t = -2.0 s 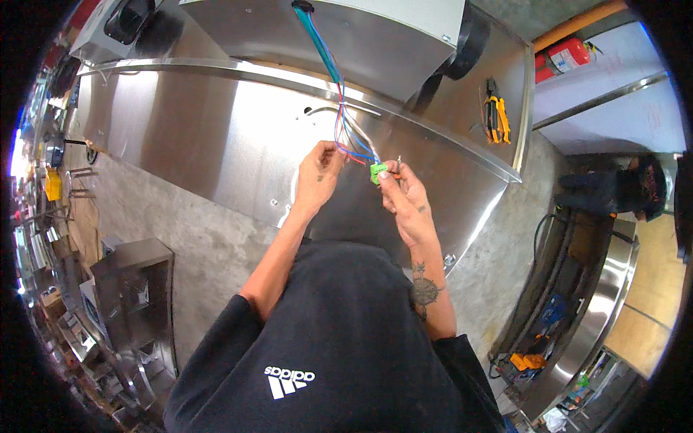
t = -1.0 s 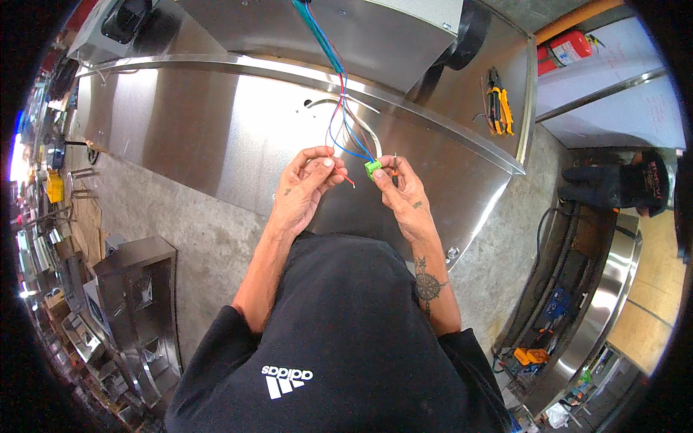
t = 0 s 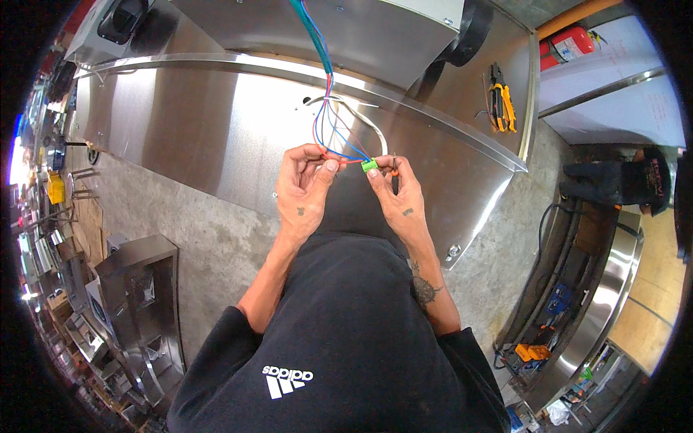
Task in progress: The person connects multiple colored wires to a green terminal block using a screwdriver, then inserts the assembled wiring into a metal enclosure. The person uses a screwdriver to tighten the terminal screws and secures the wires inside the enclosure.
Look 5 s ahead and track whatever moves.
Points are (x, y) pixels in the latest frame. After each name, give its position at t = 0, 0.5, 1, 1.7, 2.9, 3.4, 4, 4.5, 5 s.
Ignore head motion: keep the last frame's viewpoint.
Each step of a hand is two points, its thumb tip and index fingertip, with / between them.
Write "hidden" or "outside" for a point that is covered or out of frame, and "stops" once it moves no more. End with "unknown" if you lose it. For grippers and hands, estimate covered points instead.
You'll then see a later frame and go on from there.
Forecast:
green terminal block: (369, 166) (365, 167) (360, 171) (358, 172) (356, 171) (357, 172) (359, 175) stops
small screwdriver: (394, 178) (391, 178) (387, 179) (382, 177) (381, 176) (384, 182) (377, 182) (370, 179) (369, 176)
left hand: (331, 163)/(321, 148) (337, 165)/(318, 148) (340, 162)/(316, 145) (340, 161)/(331, 152) (356, 189)/(349, 158) (356, 184)/(348, 157) (357, 185)/(354, 164) stops
right hand: (370, 172)/(375, 164) (367, 174)/(373, 165) (362, 175)/(368, 167) (357, 175)/(362, 173) (359, 174)/(361, 169) (377, 183)/(378, 174) (377, 189)/(377, 176) (376, 188)/(378, 180) (374, 185)/(381, 182)

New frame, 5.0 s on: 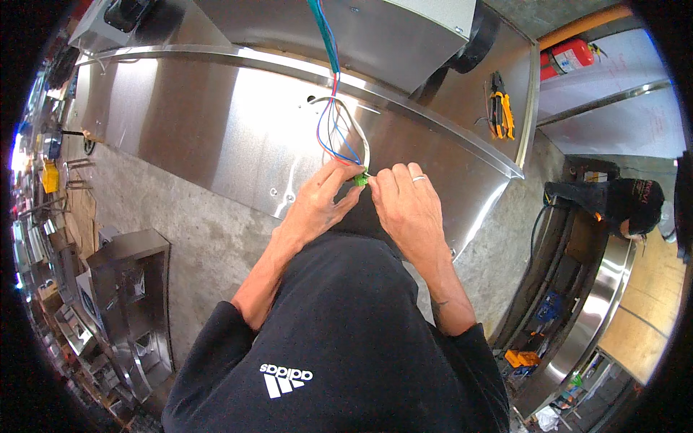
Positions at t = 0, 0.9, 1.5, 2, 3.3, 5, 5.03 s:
small screwdriver: (370, 176) (373, 174) (372, 175) (371, 175) (368, 179) (379, 187) (380, 187)
left hand: (358, 189)/(360, 166) (361, 187)/(362, 166) (355, 187)/(357, 165) (357, 188)/(359, 166) (355, 190)/(360, 169) (335, 171)/(326, 159) (335, 171)/(325, 158)
right hand: (375, 185)/(382, 182) (378, 181)/(391, 182) (377, 183)/(387, 181) (374, 183)/(383, 179) (369, 185)/(383, 190) (357, 186)/(360, 182) (359, 185)/(360, 182)

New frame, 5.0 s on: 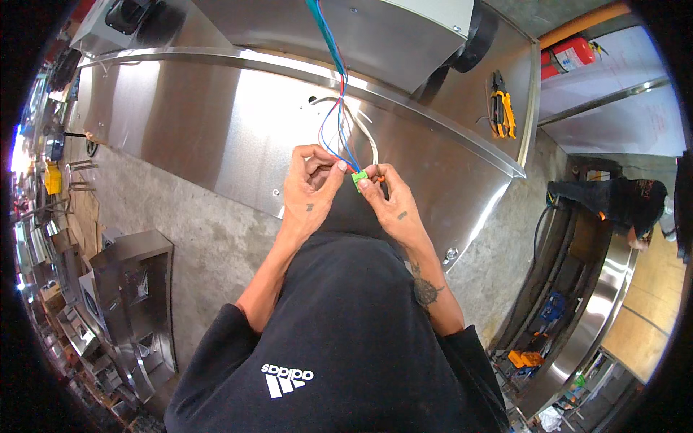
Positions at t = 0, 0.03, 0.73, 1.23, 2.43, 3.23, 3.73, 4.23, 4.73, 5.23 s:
green terminal block: (360, 179) (362, 177) (374, 167) (365, 170) (362, 173) (359, 168) (356, 169) (357, 168) (364, 165) (366, 163)
small screwdriver: (382, 182) (383, 181) (394, 170) (388, 175) (385, 177) (381, 174) (380, 174) (382, 174) (386, 171) (389, 176)
left hand: (339, 166)/(330, 154) (339, 165)/(329, 153) (340, 156)/(344, 154) (337, 161)/(339, 146) (345, 161)/(344, 143) (340, 162)/(332, 155) (340, 159)/(337, 150) (344, 163)/(339, 153) (361, 180)/(357, 152) (363, 176)/(358, 154)
right hand: (361, 180)/(363, 177) (362, 180)/(364, 176) (379, 166)/(375, 164) (369, 170)/(370, 166) (366, 172)/(366, 171) (363, 166)/(362, 166) (361, 167)/(360, 167) (361, 167)/(362, 167) (368, 164)/(366, 162) (385, 178)/(387, 169)

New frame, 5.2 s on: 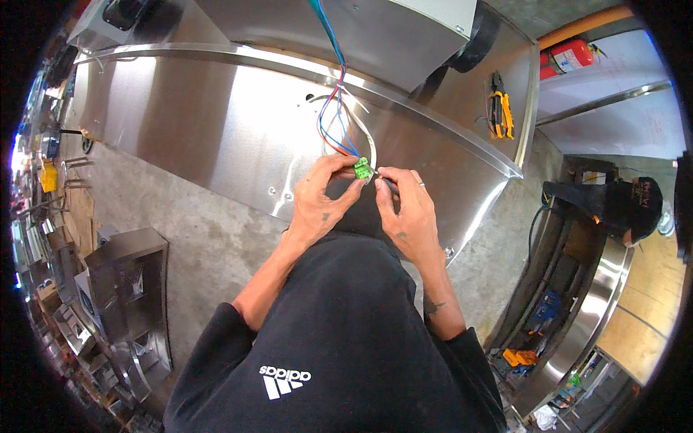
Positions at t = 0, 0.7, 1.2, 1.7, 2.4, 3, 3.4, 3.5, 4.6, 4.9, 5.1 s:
green terminal block: (363, 168) (366, 176) (365, 181) (363, 179) (364, 180) (365, 180) (360, 179) (362, 178) (356, 177) (360, 181) (361, 182)
left hand: (359, 181)/(354, 158) (361, 190)/(364, 167) (360, 194)/(364, 172) stops
right hand: (382, 184)/(383, 174) (385, 198)/(381, 179) (375, 188)/(382, 181) (380, 187)/(388, 182) (377, 189)/(385, 187) (385, 184)/(392, 182) (383, 190)/(387, 186) (381, 186)/(387, 183) (373, 186)/(384, 185) (374, 191)/(385, 193) (378, 191)/(385, 198)

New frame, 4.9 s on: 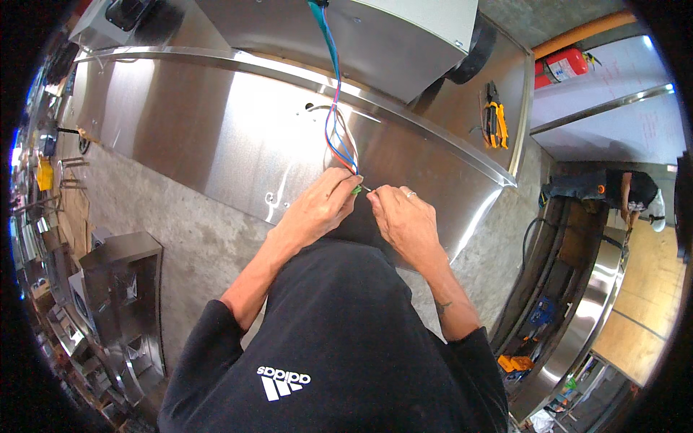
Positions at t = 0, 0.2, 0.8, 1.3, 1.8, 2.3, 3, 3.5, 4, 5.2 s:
green terminal block: (356, 189) (357, 191) (362, 190) (366, 189) (361, 182) (357, 175) (351, 183) (349, 184) (320, 181) (306, 194)
bundle of colored wires: (335, 115) (335, 115) (339, 116) (340, 113) (331, 111) (329, 113) (329, 116) (333, 116) (307, 106) (303, 104)
small screwdriver: (369, 191) (371, 191) (370, 191) (381, 183) (393, 175) (381, 183) (376, 191) (376, 190) (457, 133) (450, 118)
left hand: (351, 199)/(358, 180) (351, 199)/(359, 182) (352, 203)/(363, 184) (359, 201)/(369, 182) (356, 193)/(357, 171) (342, 185)/(328, 170) (333, 173)/(315, 160) (332, 168)/(335, 157) (308, 161)/(324, 163) (299, 176)/(310, 181)
right hand: (371, 200)/(381, 201) (374, 200)/(381, 206) (367, 193)/(370, 201) (374, 201)/(381, 196) (376, 176)/(380, 171) (357, 181)/(358, 177) (353, 186)/(355, 181) (350, 187)/(353, 183) (447, 145)/(452, 128) (317, 16)/(304, 31)

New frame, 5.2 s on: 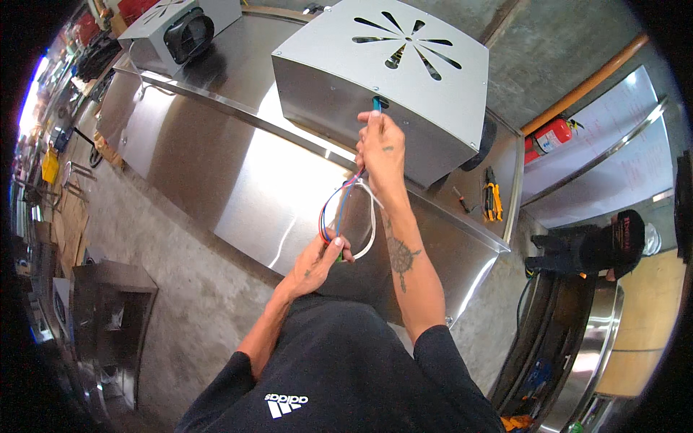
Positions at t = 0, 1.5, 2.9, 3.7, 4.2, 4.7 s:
green terminal block: (341, 258) (358, 204) (366, 179) (372, 175) (378, 174) (368, 153)
bundle of colored wires: (351, 182) (368, 142) (364, 117) (366, 127) (369, 135) (373, 130)
left hand: (339, 242)/(345, 247) (378, 112)/(381, 125) (372, 113)/(363, 105) (374, 109)/(370, 104) (371, 126)/(362, 114) (377, 103)/(373, 102)
right hand: (373, 111)/(358, 120) (405, 134)/(388, 134) (355, 164)/(369, 155) (360, 159)/(372, 153) (366, 156)/(378, 151) (362, 159)/(378, 150)

